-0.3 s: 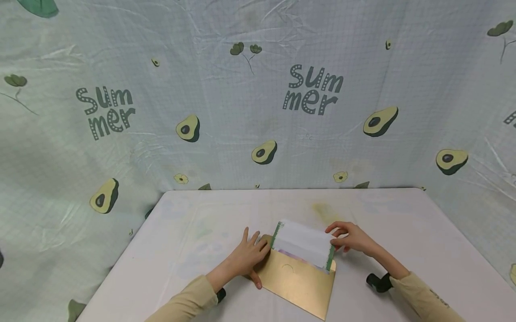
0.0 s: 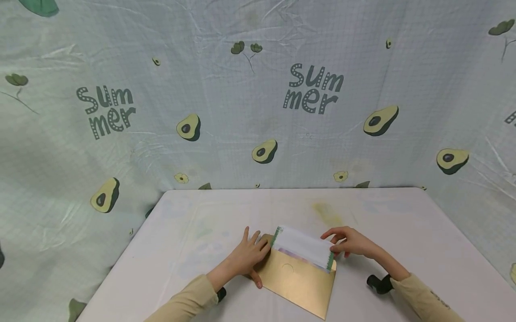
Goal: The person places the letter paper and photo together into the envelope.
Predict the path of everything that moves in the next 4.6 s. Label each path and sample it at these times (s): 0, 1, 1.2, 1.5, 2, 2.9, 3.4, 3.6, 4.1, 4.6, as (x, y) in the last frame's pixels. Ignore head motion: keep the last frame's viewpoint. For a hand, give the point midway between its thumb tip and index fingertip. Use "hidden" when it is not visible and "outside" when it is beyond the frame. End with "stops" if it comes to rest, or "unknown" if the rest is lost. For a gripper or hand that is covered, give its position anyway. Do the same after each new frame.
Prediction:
folded white letter paper with green border: (304, 248) (302, 253) (302, 253) (301, 253) (301, 254) (300, 257) stops
right hand: (322, 244) (315, 252) (311, 248) (304, 247) (300, 250) (299, 257) (296, 258) (296, 257) (307, 254) (317, 253)

